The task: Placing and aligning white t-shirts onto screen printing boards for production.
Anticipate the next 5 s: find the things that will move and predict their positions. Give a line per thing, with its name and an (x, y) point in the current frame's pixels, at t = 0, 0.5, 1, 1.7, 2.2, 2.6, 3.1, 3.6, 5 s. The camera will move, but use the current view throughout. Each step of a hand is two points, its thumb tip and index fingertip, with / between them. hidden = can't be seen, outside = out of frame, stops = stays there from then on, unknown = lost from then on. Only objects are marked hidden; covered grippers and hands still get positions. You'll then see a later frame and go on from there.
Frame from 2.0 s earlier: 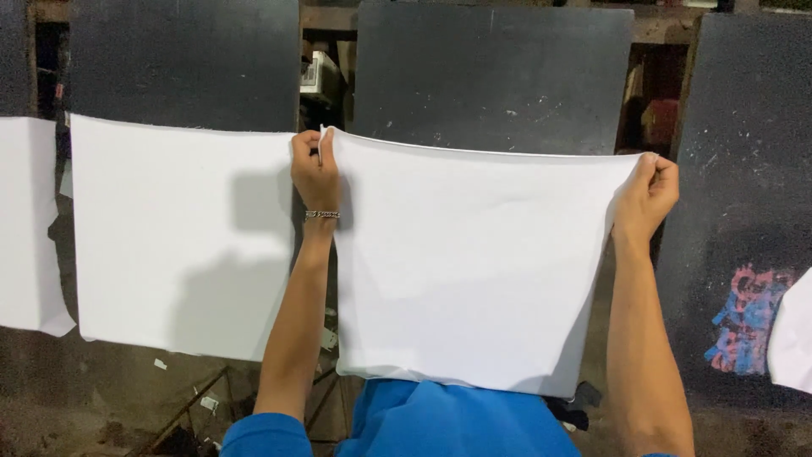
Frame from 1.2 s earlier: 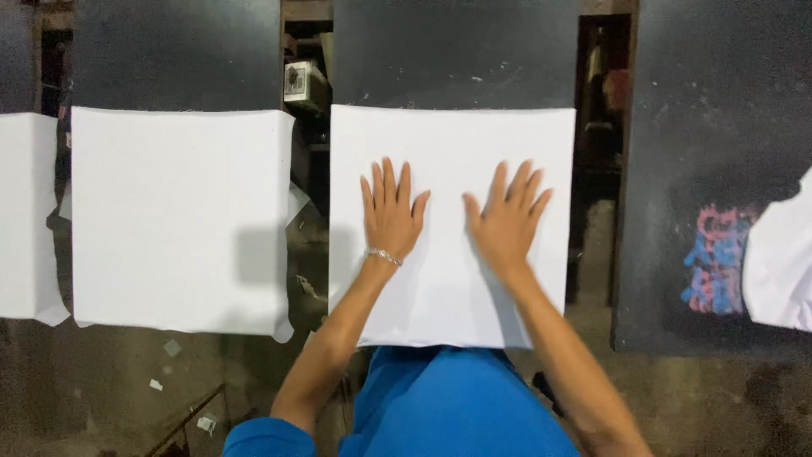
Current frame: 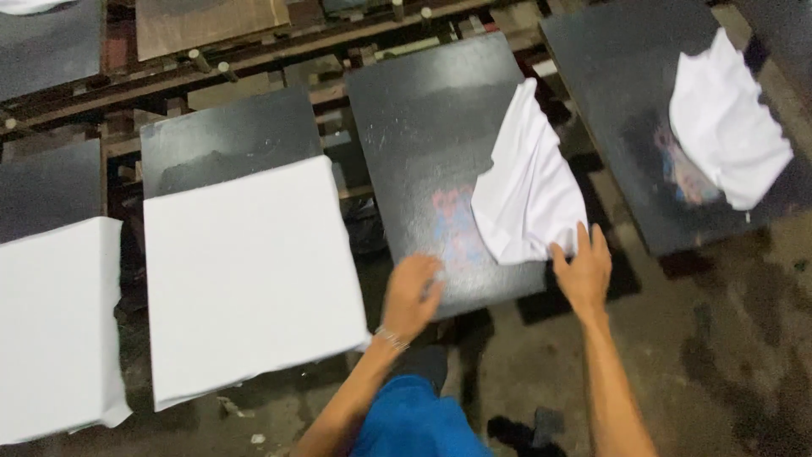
white t-shirt: (527, 184) (556, 180) (581, 196) (502, 240) (515, 200) (528, 5) (458, 125) (478, 183) (479, 201)
left hand: (439, 282)/(439, 262) (499, 207)/(494, 207) (434, 80)/(417, 70) (454, 309)/(430, 317) (409, 214)/(406, 215) (352, 22)/(332, 13) (370, 203)/(366, 191) (383, 286)/(360, 278) (382, 190)/(377, 210)
right hand: (553, 249)/(575, 230) (711, 217)/(707, 218) (684, 37)/(688, 54) (596, 269)/(581, 268) (627, 158)/(622, 154) outside (579, 158)/(580, 161) (609, 226)/(608, 228) (555, 153)/(540, 168)

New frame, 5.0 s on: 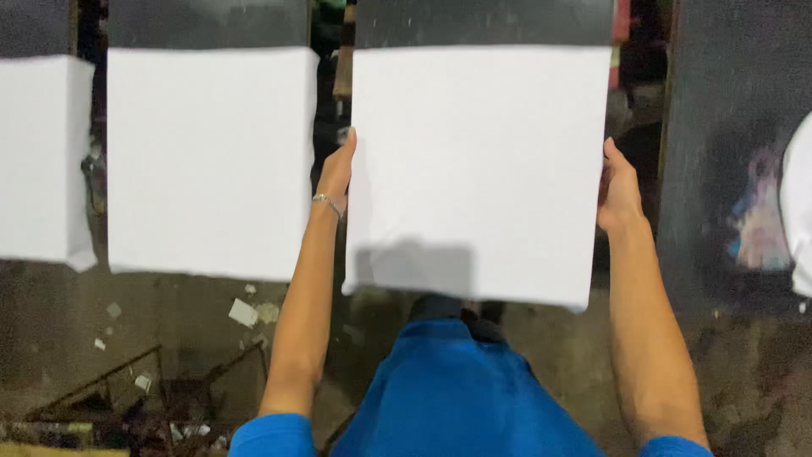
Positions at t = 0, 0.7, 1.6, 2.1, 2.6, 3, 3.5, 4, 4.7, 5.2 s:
white t-shirt: (799, 203) (799, 203) (799, 203) (799, 203) (799, 203) outside outside outside outside outside
left hand: (355, 127)/(356, 143) (336, 51)/(337, 59) (431, 189)/(403, 161) (420, 267)/(388, 249) (790, 276)/(791, 257) outside/(808, 162) (781, 197)/(769, 189) outside outside (677, 188)/(643, 166)
right hand: (603, 139)/(577, 149) (652, 41)/(641, 56) (447, 221)/(458, 178) (523, 352)/(530, 317) outside outside outside outside outside outside

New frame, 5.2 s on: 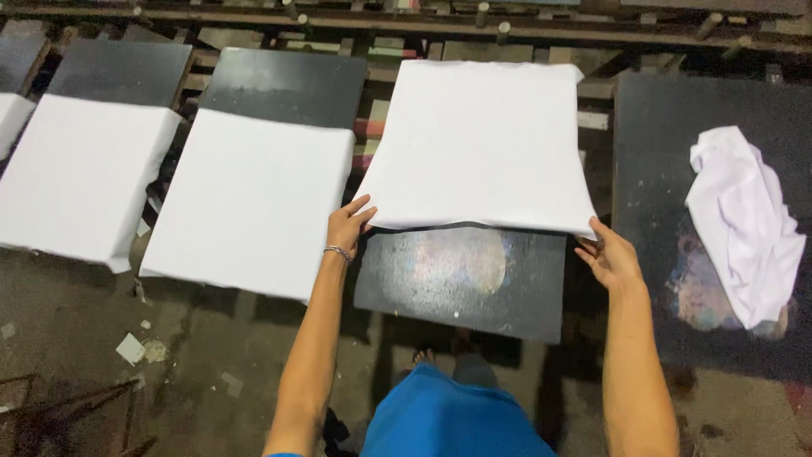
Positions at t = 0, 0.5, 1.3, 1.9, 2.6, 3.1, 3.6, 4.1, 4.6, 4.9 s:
white t-shirt: (482, 146) (476, 200) (469, 231) (474, 225) (477, 221) (468, 225) stops
white t-shirt: (745, 226) (745, 226) (745, 226) (745, 226) (745, 226) (745, 226) (745, 226) (740, 210) (810, 237) outside
left hand: (378, 210)/(366, 195) (362, 261)/(348, 243) (353, 313)/(340, 294) (371, 169)/(381, 184) (376, 124)/(373, 132) (457, 213)/(437, 190) (439, 310)/(415, 286) (654, 298)/(647, 288) (725, 261)/(728, 252) (803, 287)/(804, 263)
right hand: (589, 221)/(591, 232) (593, 292)/(594, 306) (581, 339)/(582, 354) (573, 192)/(556, 201) (589, 146)/(586, 162) (467, 220)/(485, 192) (452, 361)/(454, 325) (768, 263)/(784, 267) outside outside

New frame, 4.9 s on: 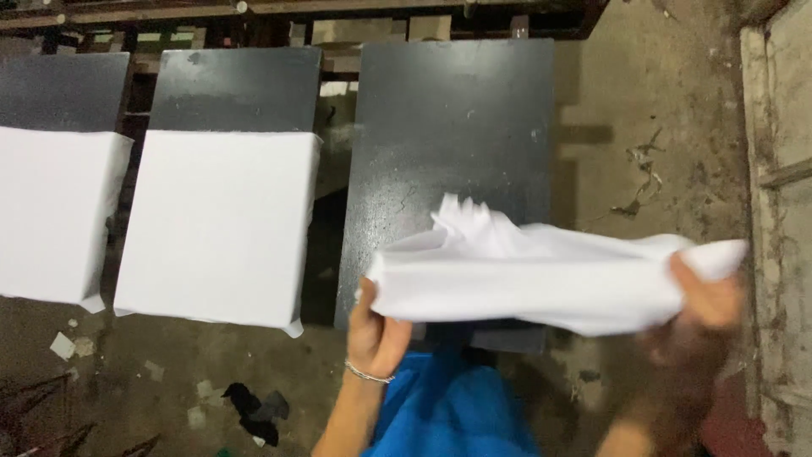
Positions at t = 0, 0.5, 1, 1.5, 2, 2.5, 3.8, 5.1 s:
white t-shirt: (533, 273) (486, 26) (448, 119) (442, 195) (439, 237) (443, 236) (448, 235) (436, 214)
left hand: (360, 272)/(400, 245) outside (341, 183)/(312, 162) (325, 280)/(312, 267) (317, 327)/(305, 312) (325, 330)/(313, 314) (338, 136)/(342, 134) (423, 218)/(395, 196)
right hand: (675, 252)/(677, 259) outside (580, 201)/(581, 202) (571, 303)/(572, 312) (574, 357)/(577, 364) (556, 360)/(559, 367) (588, 149)/(586, 155) (432, 336)/(427, 296)

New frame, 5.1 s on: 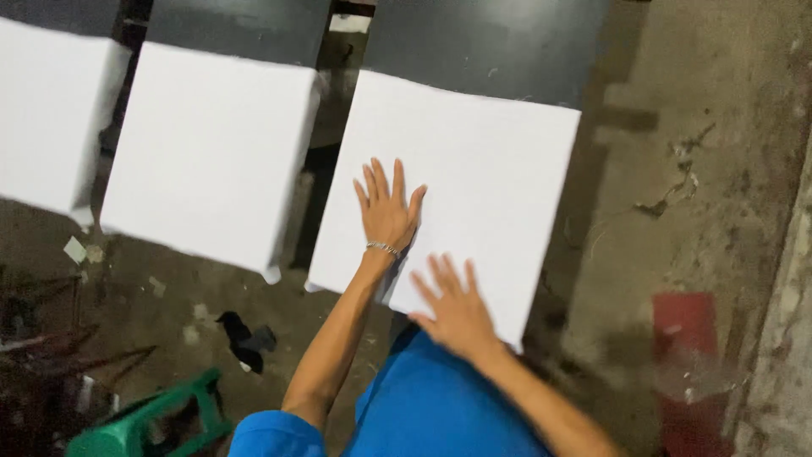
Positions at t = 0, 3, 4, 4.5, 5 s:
left hand: (425, 194)/(399, 165) outside outside outside outside
right hand: (413, 318)/(415, 277) outside outside outside outside

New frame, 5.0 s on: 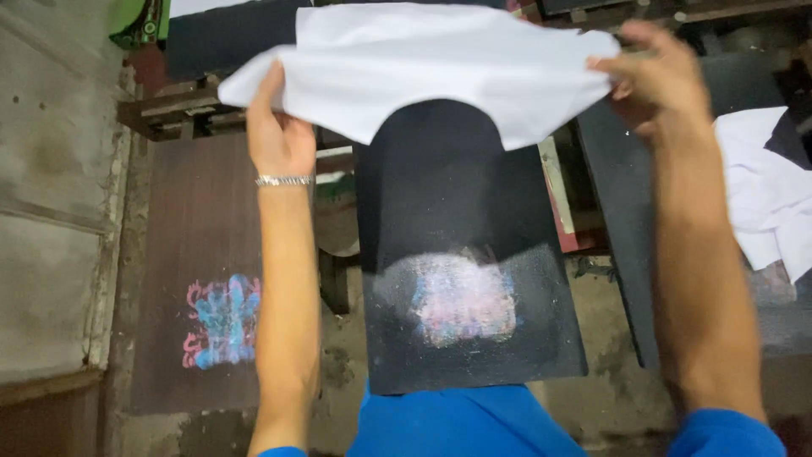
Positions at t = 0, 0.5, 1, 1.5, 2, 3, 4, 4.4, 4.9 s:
white t-shirt: (431, 70) (443, 175) (452, 215) (467, 270) (471, 292) (470, 287) (466, 279) stops
left hand: (279, 68)/(279, 55) (350, 241)/(326, 235) (354, 307)/(339, 291) (360, 373)/(347, 350) (361, 407)/(348, 382) (359, 210)/(358, 210) (343, 197)/(344, 194) (411, 267)/(392, 245) (412, 200)/(383, 182)
right hand: (591, 71)/(624, 31) (548, 211)/(561, 209) (593, 256)/(594, 268) (618, 334)/(621, 343) (622, 367)/(625, 374) (547, 187)/(547, 187) (568, 164)/(569, 175) (501, 230)/(509, 204) (472, 221)/(485, 189)

